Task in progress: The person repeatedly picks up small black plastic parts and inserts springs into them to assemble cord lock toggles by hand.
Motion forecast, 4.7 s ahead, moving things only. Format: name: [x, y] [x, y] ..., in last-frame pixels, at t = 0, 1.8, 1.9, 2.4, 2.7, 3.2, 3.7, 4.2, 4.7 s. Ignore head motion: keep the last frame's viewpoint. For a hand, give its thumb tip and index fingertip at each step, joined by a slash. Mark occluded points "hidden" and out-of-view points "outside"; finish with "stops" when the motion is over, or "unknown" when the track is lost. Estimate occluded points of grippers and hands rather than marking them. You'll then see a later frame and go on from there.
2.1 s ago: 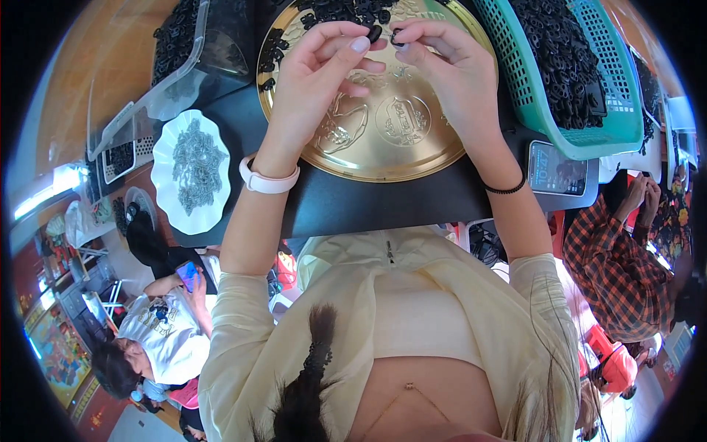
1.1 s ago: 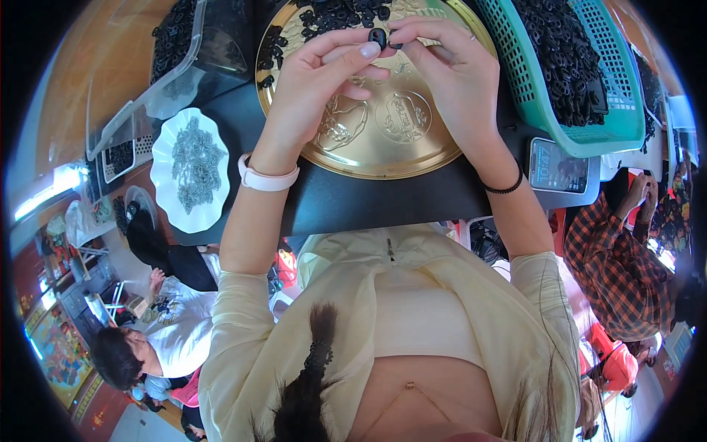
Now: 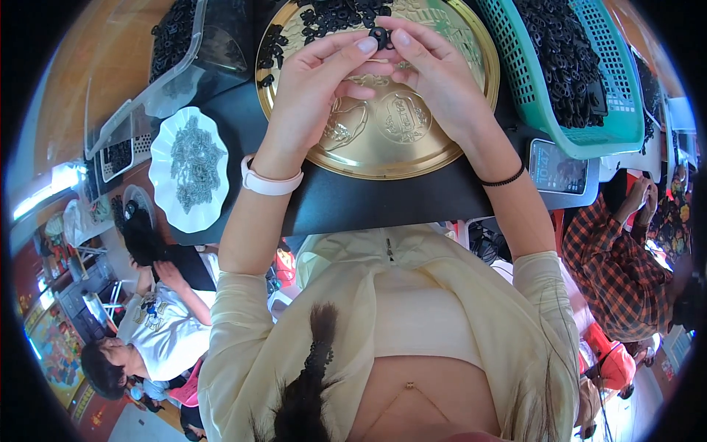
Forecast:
black cord lock plunger: hidden hidden hidden [380, 19] [396, 43] [368, 30] [364, 28] [359, 26] [357, 36]
left hand: [362, 45]/[374, 35] [324, 52]/[325, 37] [329, 51]/[325, 44] [339, 43]/[336, 32] [339, 39]/[337, 27] [336, 39]/[334, 29] [336, 37]/[335, 26] [344, 38]/[341, 32] [350, 44]/[351, 37]
right hand: [396, 38]/[377, 25] [492, 15]/outside [416, 28]/[407, 15] [392, 24]/[385, 16] [397, 36]/[389, 23] [376, 28]/[382, 24] [368, 38]/[374, 29] [369, 25]/[358, 26] [372, 36]/[366, 29]

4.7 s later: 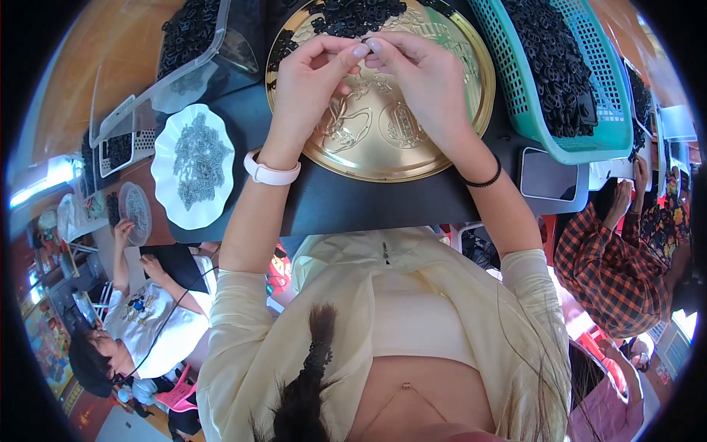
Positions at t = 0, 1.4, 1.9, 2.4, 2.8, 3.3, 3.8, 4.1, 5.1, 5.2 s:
black cord lock plunger: [367, 45] [393, 40] [392, 42] [384, 52] [384, 57] hidden hidden hidden hidden hidden
black cord lock housing: hidden [363, 35] [374, 37] [373, 48] [376, 55] [385, 39] hidden hidden hidden hidden
black cord lock plunger: hidden hidden hidden hidden hidden hidden [319, 49] [317, 51] [373, 51] [372, 50]
left hand: [360, 53]/[361, 46] [359, 42]/[363, 32] [372, 49]/[367, 32] [364, 55]/[366, 41] [362, 59]/[370, 47] [370, 40]/[371, 32] [325, 55]/[322, 41] [334, 55]/[329, 44] [368, 53]/[368, 43] [369, 54]/[369, 43]
right hand: [381, 46]/[376, 39] [406, 45]/[398, 39] [404, 47]/[397, 38] [395, 54]/[387, 46] [392, 51]/[373, 31] [400, 46]/[379, 31] [489, 34]/[485, 8] [411, 55]/[404, 47] [389, 59]/[387, 45] [391, 59]/[387, 43]

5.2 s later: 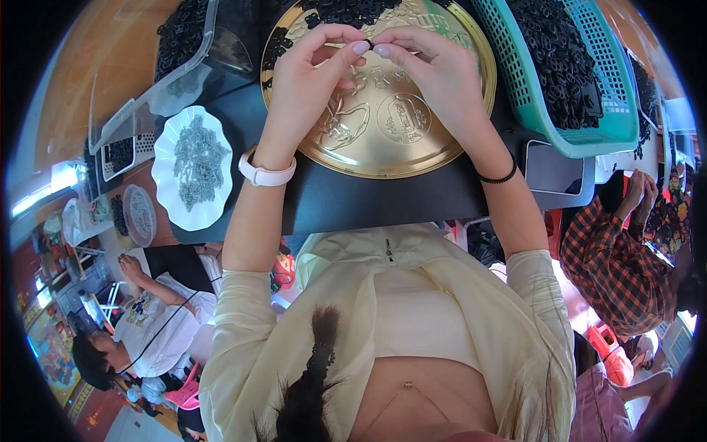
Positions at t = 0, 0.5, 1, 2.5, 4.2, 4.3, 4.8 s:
black cord lock plunger: [368, 44] [381, 55] hidden [355, 27] [363, 46] [364, 46] hidden
black cord lock housing: hidden hidden hidden [372, 31] [373, 46] [373, 48] [374, 58]
left hand: [364, 48]/[365, 37] [372, 56]/[373, 44] [329, 29]/[330, 21] [356, 43]/[356, 22] [362, 55]/[361, 43] [362, 56]/[363, 44] [367, 61]/[374, 54]
right hand: [387, 53]/[383, 37] [385, 50]/[380, 42] [385, 9]/outside [384, 45]/[375, 20] [388, 46]/[377, 41] [387, 47]/[371, 39] [383, 56]/[360, 48]

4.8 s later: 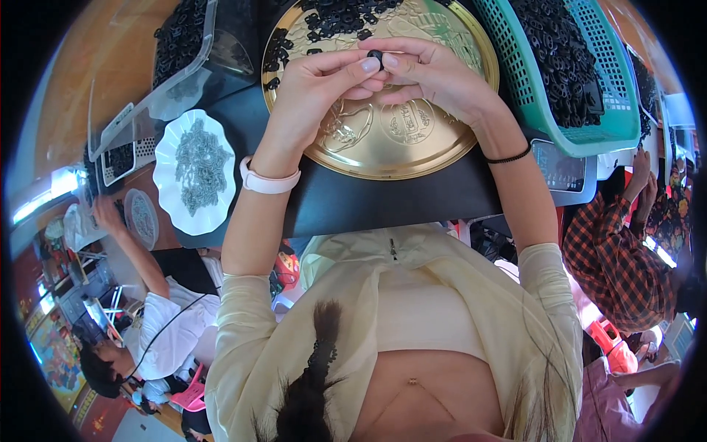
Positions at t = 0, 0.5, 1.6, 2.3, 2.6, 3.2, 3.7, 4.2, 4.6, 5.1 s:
black cord lock plunger: hidden hidden hidden [371, 50] [374, 52] [385, 56] [324, 30] [327, 29] [353, 32] [366, 40]
black cord lock housing: hidden hidden hidden hidden hidden hidden hidden outside [376, 18] [371, 23]
left hand: [369, 62]/[376, 55] [337, 36]/[343, 24] [357, 48]/[356, 38] [363, 51]/[367, 39] [367, 53]/[371, 41] [383, 60]/[378, 50] [316, 32]/[316, 28] [317, 30]/[316, 20] [345, 35]/[346, 25] [354, 41]/[355, 33]
right hand: [386, 57]/[361, 49] [562, 12]/outside [407, 54]/[402, 44] [389, 62]/[390, 57] [389, 61]/[391, 56] [395, 56]/[396, 56] [383, 15]/outside [360, 2]/outside [389, 28]/[381, 10] [384, 37]/[379, 18]

